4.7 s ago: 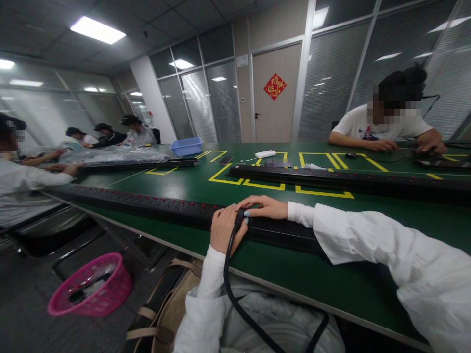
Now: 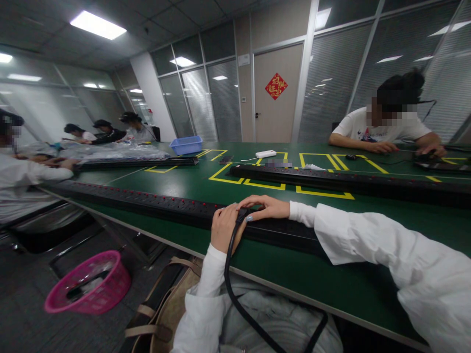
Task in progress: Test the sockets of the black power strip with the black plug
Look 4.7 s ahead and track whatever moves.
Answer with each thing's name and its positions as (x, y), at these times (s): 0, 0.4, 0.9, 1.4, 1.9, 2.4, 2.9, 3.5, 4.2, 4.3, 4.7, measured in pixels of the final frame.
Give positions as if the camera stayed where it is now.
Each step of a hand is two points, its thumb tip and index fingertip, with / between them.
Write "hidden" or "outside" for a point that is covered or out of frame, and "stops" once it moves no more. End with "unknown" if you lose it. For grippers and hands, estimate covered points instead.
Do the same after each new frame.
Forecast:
black plug with cable: (244, 212) (244, 212) (244, 211) (243, 213) (242, 212) (247, 224) (255, 210) (255, 211) (256, 207) stops
left hand: (245, 218)/(244, 207) (244, 218)/(243, 208) (245, 216)/(242, 207) (244, 218)/(242, 208) (245, 217)/(242, 205) (257, 224)/(256, 211) (264, 227)/(260, 211) (266, 230)/(258, 210) (264, 229)/(258, 210) (264, 229)/(258, 211) (260, 228)/(256, 211)
right hand: (249, 219)/(238, 208) (250, 219)/(239, 208) (250, 218)/(238, 207) (250, 220)/(238, 208) (248, 230)/(235, 204) (246, 249)/(233, 233) (255, 214)/(248, 213) (252, 209)/(248, 209) stops

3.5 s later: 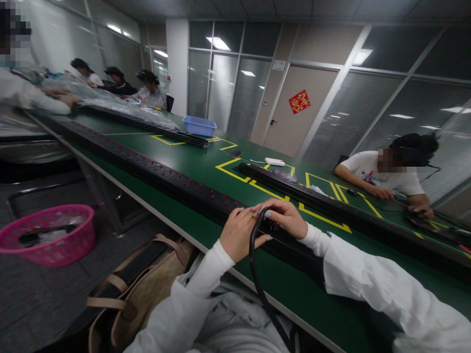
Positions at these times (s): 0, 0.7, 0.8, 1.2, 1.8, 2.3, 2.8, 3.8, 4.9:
black plug with cable: (267, 216) (270, 212) (270, 211) (272, 210) (274, 211) (274, 210) (276, 211) (275, 213) (265, 235)
right hand: (265, 213)/(260, 211) (269, 213)/(267, 210) (269, 213)/(266, 210) (268, 213)/(263, 209) (270, 211)/(265, 206) (270, 214)/(264, 209) (271, 216)/(266, 211) (270, 219)/(264, 214) (266, 245)/(253, 246)

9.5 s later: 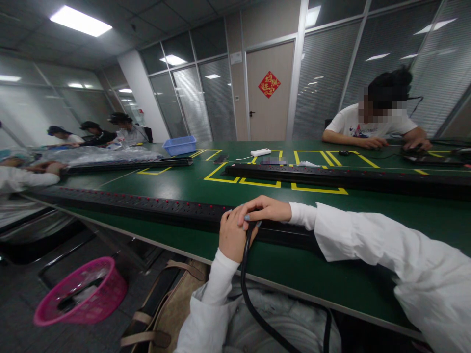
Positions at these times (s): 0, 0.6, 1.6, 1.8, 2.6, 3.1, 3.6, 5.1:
right hand: (246, 218)/(240, 223) (246, 218)/(241, 224) (246, 218)/(241, 224) (246, 218)/(241, 224) (246, 218)/(241, 224) (246, 219)/(241, 224) (246, 219)/(241, 224) (252, 232)/(242, 227)

